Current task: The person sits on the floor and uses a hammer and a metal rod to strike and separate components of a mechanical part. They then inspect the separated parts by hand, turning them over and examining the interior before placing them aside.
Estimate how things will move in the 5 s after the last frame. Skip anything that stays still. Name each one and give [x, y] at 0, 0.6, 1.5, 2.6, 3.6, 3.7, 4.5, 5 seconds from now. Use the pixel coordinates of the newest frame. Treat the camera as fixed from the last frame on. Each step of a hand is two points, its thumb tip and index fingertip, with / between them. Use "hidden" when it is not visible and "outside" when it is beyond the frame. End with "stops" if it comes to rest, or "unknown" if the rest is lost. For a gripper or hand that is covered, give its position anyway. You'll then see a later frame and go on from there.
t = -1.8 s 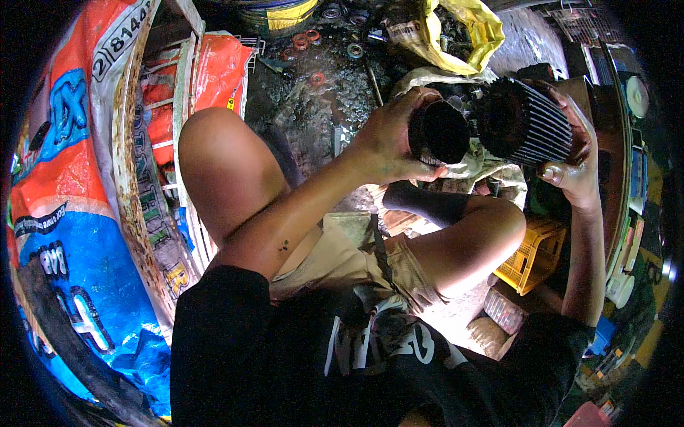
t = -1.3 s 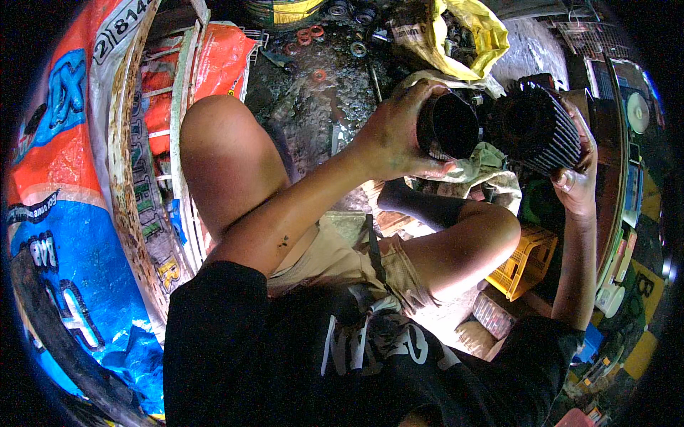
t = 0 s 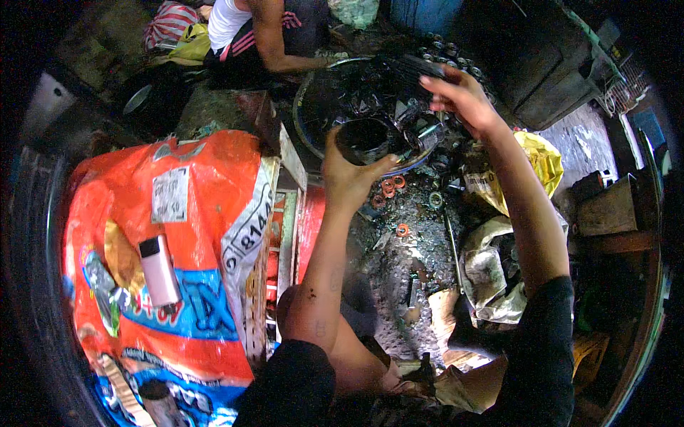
black cup-shaped filter casing: [364, 140] [337, 135] [363, 143] [342, 43] [357, 38] [356, 39] [368, 43] [360, 45]
black pleated filter element: [415, 73] [389, 75] [387, 77] hidden hidden hidden hidden hidden
left hand: [395, 159]/[352, 125] [373, 150]/[329, 120] [384, 159]/[344, 115] [331, 61]/[345, 23] [345, 44]/[368, 20] [345, 43]/[367, 20] [349, 44]/[375, 23] [356, 49]/[368, 18]
right hand: [424, 81]/[426, 73] [381, 77]/[405, 77] [378, 81]/[412, 71] [447, 296]/[444, 266] [459, 294]/[459, 262] [459, 295]/[459, 263] [458, 293]/[457, 265] [464, 293]/[465, 267]

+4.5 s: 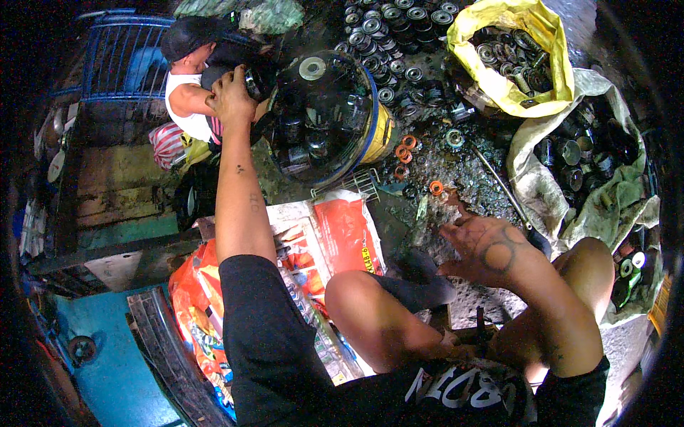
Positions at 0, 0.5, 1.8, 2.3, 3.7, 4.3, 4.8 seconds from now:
small black oil filter: hidden hidden hidden hidden [407, 41] [420, 67] [420, 119]
left hand: [244, 99]/[241, 67] [257, 91]/[236, 68] [474, 144]/[470, 142] [465, 124]/[458, 101] [438, 47]/[422, 22] [428, 69]/[410, 65] [425, 122]/[423, 119]
right hand: [442, 272]/[449, 232] [448, 271]/[452, 234] [503, 314]/[505, 283] [515, 290]/[515, 252] [518, 219]/[512, 191] [509, 244]/[505, 210] [503, 276]/[500, 233]

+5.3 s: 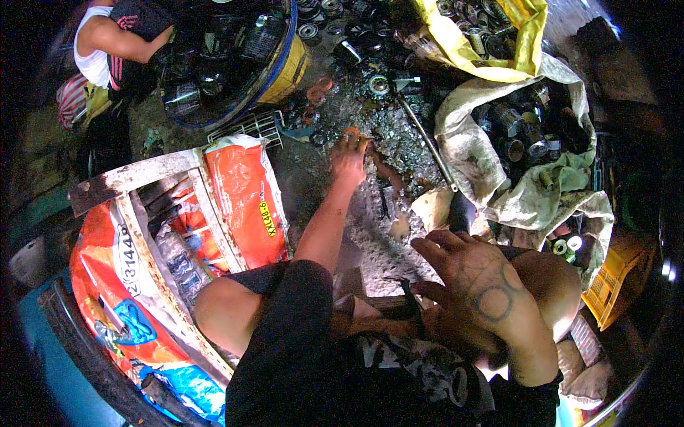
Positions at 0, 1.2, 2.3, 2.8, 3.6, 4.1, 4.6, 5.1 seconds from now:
small black oil filter: [348, 147] [346, 141] hidden hidden [369, 145] stops
worn metal knife: hidden [379, 200] [432, 268] [438, 330] [353, 132] [364, 151] [371, 149] [372, 150]
long metal rod: [426, 141] [426, 141] hidden hidden [417, 127] [424, 136] [417, 153] [413, 162]
left hand: [365, 166]/[360, 141] [347, 133]/[340, 128] [462, 320]/[456, 247] [435, 380]/[447, 304] [349, 153]/[349, 150] [355, 156]/[345, 146] [358, 157]/[351, 146] [359, 156]/[353, 145]
right hand: [423, 290]/[423, 247] [360, 213]/[376, 205] [398, 282]/[438, 221] [374, 359]/[411, 276] [426, 164]/[434, 162] [439, 169]/[452, 169] [407, 192]/[408, 206] [406, 203]/[405, 216]

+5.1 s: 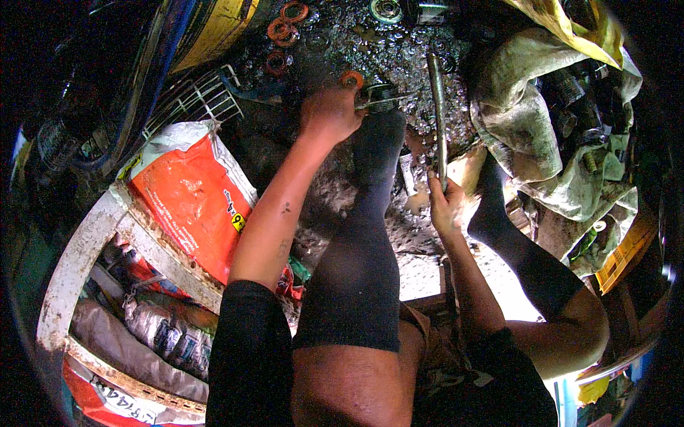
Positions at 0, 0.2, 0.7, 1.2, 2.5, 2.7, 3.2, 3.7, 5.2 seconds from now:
worn metal knife: [381, 101] [378, 102] [375, 101] [373, 98] [350, 67] [365, 92] [378, 97] [374, 97] [363, 50]
long metal rod: [439, 120] [439, 120] [424, 127] [402, 125] [468, 140] [460, 138] [459, 137] [407, 128] [472, 132]
left hand: [363, 111]/[351, 95] [363, 113]/[350, 95] [353, 107]/[346, 104] [354, 103]/[346, 99] [350, 93]/[339, 85] [364, 106]/[350, 91] [354, 110]/[345, 100] [352, 103]/[346, 99] [379, 81]/[352, 83]
right hand: [431, 175]/[429, 189] [430, 174]/[428, 191] [409, 182]/[412, 198] [401, 178]/[406, 190] [436, 184]/[437, 197] [431, 185]/[430, 199] [429, 184]/[429, 198] [409, 182]/[416, 196] [440, 177]/[443, 190]

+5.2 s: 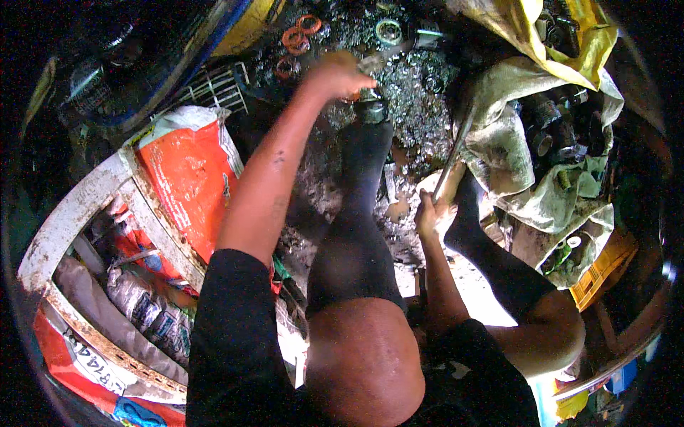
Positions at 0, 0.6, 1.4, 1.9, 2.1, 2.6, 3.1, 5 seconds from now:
worn metal knife: [367, 65] [366, 96] [361, 110] [361, 111] [363, 109] [361, 112] [360, 112] [354, 120]
long metal rod: [455, 149] [453, 147] [435, 146] [420, 174] [405, 133] [417, 128] [493, 169] [464, 143]
left hand: [377, 94]/[352, 94] [354, 112]/[353, 93] [343, 120]/[341, 105] [347, 121]/[340, 111] [347, 122]/[338, 113] [341, 122]/[334, 116] [339, 120]/[332, 117] [339, 130]/[335, 118]
right hand: [422, 189]/[423, 201] [422, 187]/[426, 198] [410, 190]/[412, 204] [397, 190]/[402, 197] [403, 181]/[407, 190] [405, 178]/[406, 185] [425, 181]/[420, 191] [420, 181]/[425, 197]

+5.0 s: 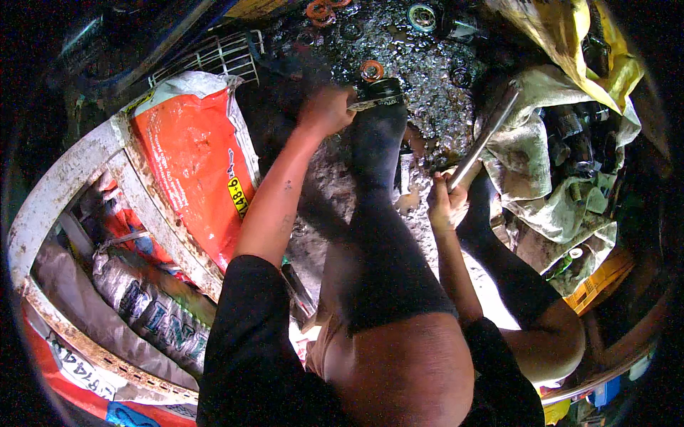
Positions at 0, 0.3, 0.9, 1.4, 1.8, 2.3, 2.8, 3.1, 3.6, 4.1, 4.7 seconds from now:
worn metal knife: [370, 104] [377, 97] [385, 94] [379, 93] [382, 97] [380, 92] [381, 92] [378, 94] [368, 33] [392, 76] [368, 95]
long metal rod: [483, 139] [455, 135] [450, 131] [436, 135] [432, 140] [437, 190] [491, 220] [508, 153] [483, 132] [470, 124] [465, 127]
left hand: [354, 112]/[350, 100] [360, 101]/[352, 93] [358, 100]/[355, 87] [358, 99]/[353, 89] [360, 100]/[355, 90] [360, 100]/[353, 94] [357, 101]/[348, 94] [355, 103]/[346, 97] [369, 81]/[347, 78] [377, 93]/[375, 77] [348, 103]/[342, 89]
right hand: [435, 173]/[438, 190] [426, 177]/[424, 192] [423, 177]/[419, 189] [415, 180]/[412, 190] [412, 183]/[411, 195] [418, 171]/[419, 188] [438, 175]/[431, 181] [451, 166]/[450, 179] [445, 169]/[443, 180] [439, 164]/[443, 180] [434, 166]/[436, 180]

